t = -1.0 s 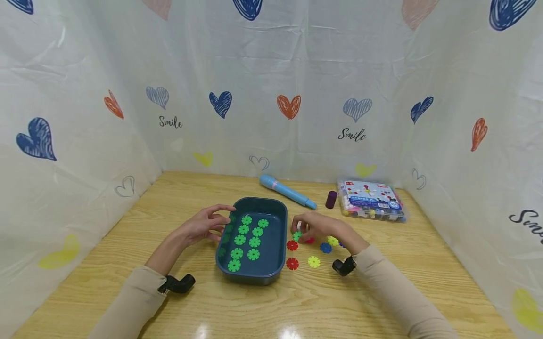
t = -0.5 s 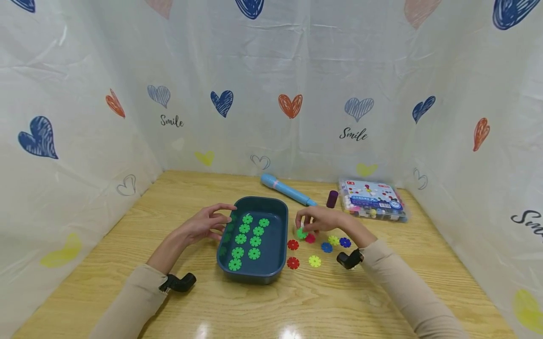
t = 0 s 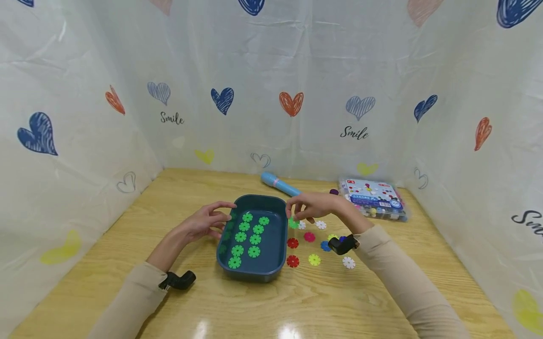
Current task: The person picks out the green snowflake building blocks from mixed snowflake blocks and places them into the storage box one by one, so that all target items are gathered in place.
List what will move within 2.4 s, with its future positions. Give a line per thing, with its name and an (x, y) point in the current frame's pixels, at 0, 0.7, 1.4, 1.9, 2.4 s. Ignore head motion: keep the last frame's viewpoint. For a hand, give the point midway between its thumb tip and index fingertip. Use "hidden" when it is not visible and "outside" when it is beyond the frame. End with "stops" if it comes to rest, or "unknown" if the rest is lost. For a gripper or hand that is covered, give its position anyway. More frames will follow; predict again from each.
green snowflake block: (293, 223) (260, 229) (252, 254) (254, 260) (255, 266)
right hand: (289, 222) (257, 227) (245, 253) (246, 259) (249, 253)

